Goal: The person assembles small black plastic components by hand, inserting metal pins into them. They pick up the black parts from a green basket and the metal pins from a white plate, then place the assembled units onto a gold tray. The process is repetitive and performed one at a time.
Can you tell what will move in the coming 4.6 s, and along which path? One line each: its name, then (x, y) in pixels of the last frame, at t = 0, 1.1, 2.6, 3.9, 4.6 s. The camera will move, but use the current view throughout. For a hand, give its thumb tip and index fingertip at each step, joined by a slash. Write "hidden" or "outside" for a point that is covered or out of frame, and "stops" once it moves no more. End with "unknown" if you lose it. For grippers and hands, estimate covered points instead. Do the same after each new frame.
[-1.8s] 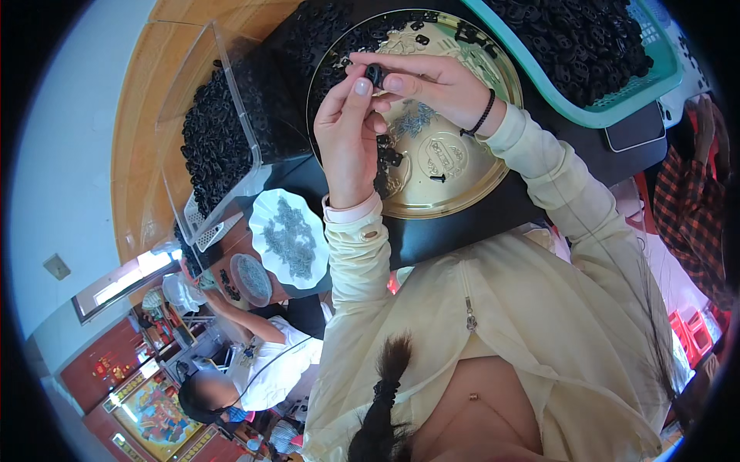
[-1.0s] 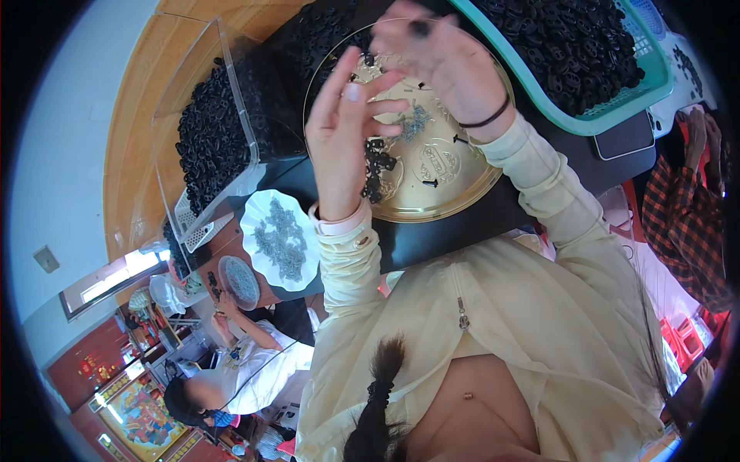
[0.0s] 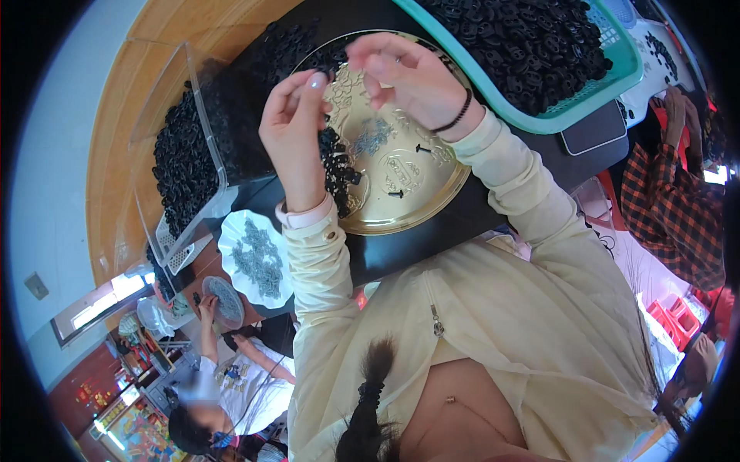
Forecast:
small black plastic insert: hidden (362, 68) (364, 97) (359, 75) (350, 86)
tiny metal spring: hidden (351, 72) (359, 100) hidden hidden
left hand: (323, 79)/(317, 71) (352, 81)/(334, 75) (357, 104)/(340, 103) (326, 90)/(324, 73) (316, 97)/(317, 86)
right hand: (373, 62)/(350, 60) (366, 71)/(355, 57) (369, 100)/(362, 91) (365, 76)/(356, 65) (357, 89)/(347, 75)

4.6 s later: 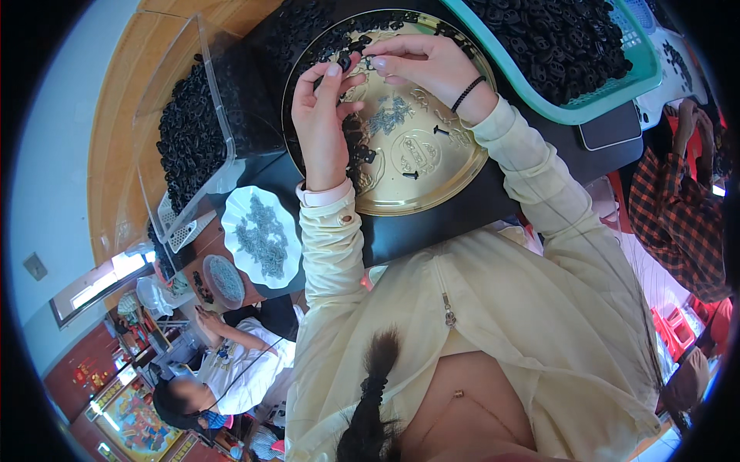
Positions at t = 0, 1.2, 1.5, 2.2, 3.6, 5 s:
black plastic cord lock housing: (343, 61) (354, 63) (359, 64) (369, 66) (392, 88) hidden
left hand: (334, 71)/(335, 60) (349, 71)/(350, 61) (355, 73)/(355, 64) (374, 77)/(361, 55) (394, 100)/(383, 73) (352, 90)/(351, 76)
right hand: (378, 64)/(367, 51) (381, 60)/(370, 51) (380, 64)/(372, 57) (382, 61)/(372, 52) (380, 50)/(340, 55) (453, 9)/outside

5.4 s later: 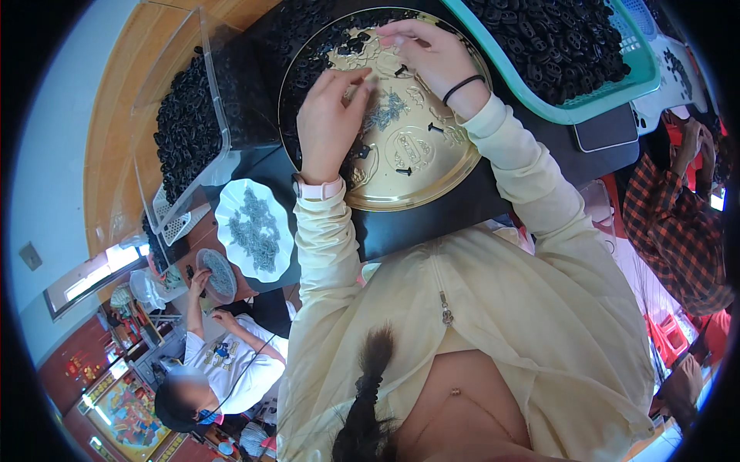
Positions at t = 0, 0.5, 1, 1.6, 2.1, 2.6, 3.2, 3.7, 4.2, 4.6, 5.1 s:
small black plastic insert: hidden hidden hidden (393, 33) (389, 46) (385, 53) (383, 67) (388, 41) (381, 48) (376, 51) (375, 52)
left hand: (366, 86)/(366, 73) (359, 51)/(348, 47) (366, 53)/(359, 47) (372, 82)/(371, 69) (376, 79)/(369, 74) (371, 68)/(368, 64) (375, 73)/(361, 68) (352, 34)/(347, 25) (348, 60)/(346, 50) (355, 64)/(352, 55) (357, 63)/(352, 55)
right hand: (394, 41)/(377, 31) (392, 45)/(389, 38) (394, 36)/(383, 18) (394, 33)/(387, 26) (391, 46)/(388, 41) (387, 53)/(387, 46) (386, 63)/(385, 56) (391, 41)/(388, 38) (384, 44)/(378, 37) (383, 51)/(378, 44) (381, 55)/(380, 46)

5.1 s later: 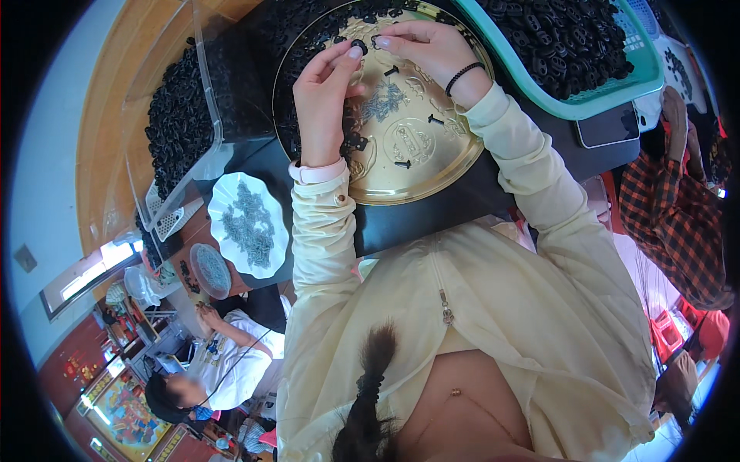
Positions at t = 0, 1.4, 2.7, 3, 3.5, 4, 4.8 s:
black plastic cord lock housing: (358, 47) (356, 40) (377, 50) (358, 42) (360, 44) (368, 52) (375, 49)
left hand: (356, 53)/(351, 44) (354, 53)/(345, 36) (358, 62)/(371, 48) (349, 53)/(352, 37) (351, 51)/(350, 35) (353, 59)/(358, 43) (359, 57)/(367, 44)
right hand: (381, 44)/(380, 36) (379, 40)/(367, 27) (379, 73)/(342, 36) (373, 55)/(362, 32) (370, 56)/(381, 54) (369, 71)/(345, 33) (376, 60)/(346, 39)

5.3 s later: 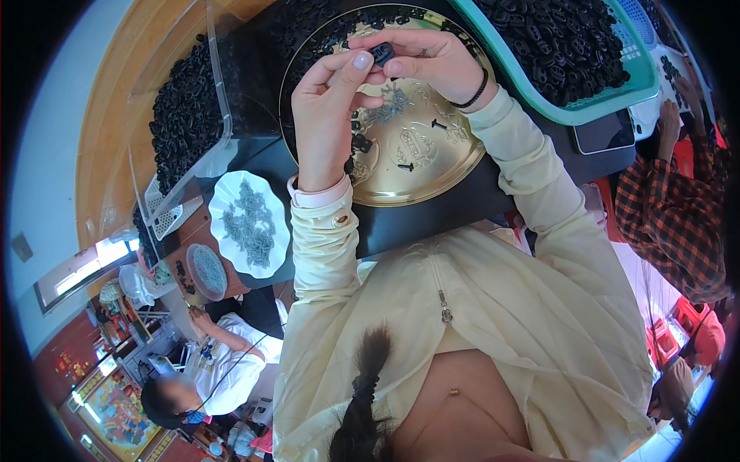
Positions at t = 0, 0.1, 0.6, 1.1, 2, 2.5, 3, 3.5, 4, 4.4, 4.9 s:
black plastic cord lock housing: (382, 53) (380, 52) (395, 32) hidden hidden hidden hidden hidden hidden hidden hidden
small black plastic insert: hidden hidden hidden hidden hidden (396, 39) (373, 65) (374, 67) (374, 67) (380, 77) (398, 41)
tiny metal spring: hidden hidden hidden hidden hidden hidden (354, 57) (366, 62) (365, 64) (375, 76) hidden
left hand: (361, 60)/(368, 53) (361, 60)/(368, 53) (346, 56)/(365, 47) (387, 81)/(382, 71) (381, 95)/(380, 84) (384, 97)/(377, 90) (360, 67)/(348, 61) (363, 72)/(357, 65) (363, 73)/(357, 66) (371, 82)/(367, 75) (340, 39)/(326, 28)
right hand: (387, 68)/(356, 44) (384, 66)/(357, 45) (409, 38)/(389, 15) (414, 19)/(399, 0) (421, 28)/(416, 23) (396, 47)/(392, 34) (380, 65)/(376, 46) (381, 70)/(382, 50) (381, 69)/(384, 50) (385, 76)/(384, 60) (401, 44)/(393, 36)

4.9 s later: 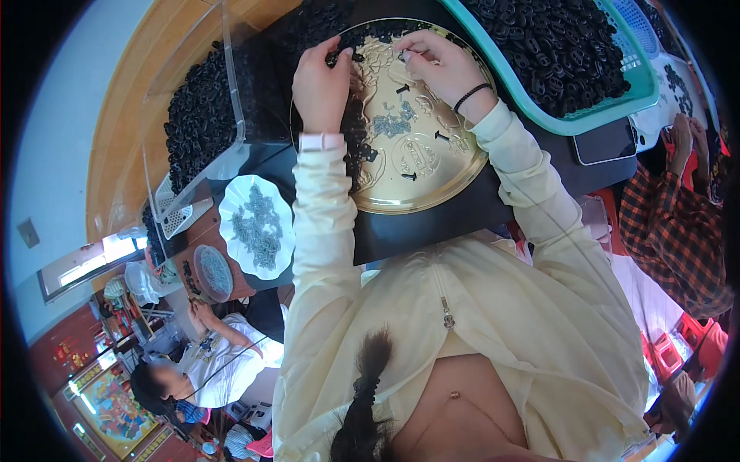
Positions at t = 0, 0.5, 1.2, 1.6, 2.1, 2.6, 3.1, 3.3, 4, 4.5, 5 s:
small black plastic insert: (404, 55) (390, 59) (382, 69) (379, 69) (377, 73) (377, 69) (377, 66) (378, 67) hidden hidden hidden
black plastic cord lock housing: (333, 58) (361, 68) (370, 76) (368, 70) (367, 72) (366, 70) (365, 68) (366, 68) (367, 70) (379, 78) (385, 77)
left hand: (349, 53)/(335, 41) (352, 66)/(356, 61) (363, 76)/(361, 63) (361, 78)/(360, 61) (359, 79)/(358, 65) (361, 80)/(360, 63) (360, 78)/(358, 62) (361, 79)/(359, 62) (358, 82)/(358, 64) (363, 88)/(372, 74) (370, 86)/(378, 74)
right hand: (405, 58)/(398, 50) (395, 63)/(385, 50) (388, 73)/(382, 61) (387, 73)/(379, 62) (388, 74)/(380, 58) (385, 76)/(375, 58) (384, 75)/(381, 61) (382, 77)/(380, 63) (377, 82)/(365, 50) (384, 92)/(361, 65) (389, 94)/(363, 67)

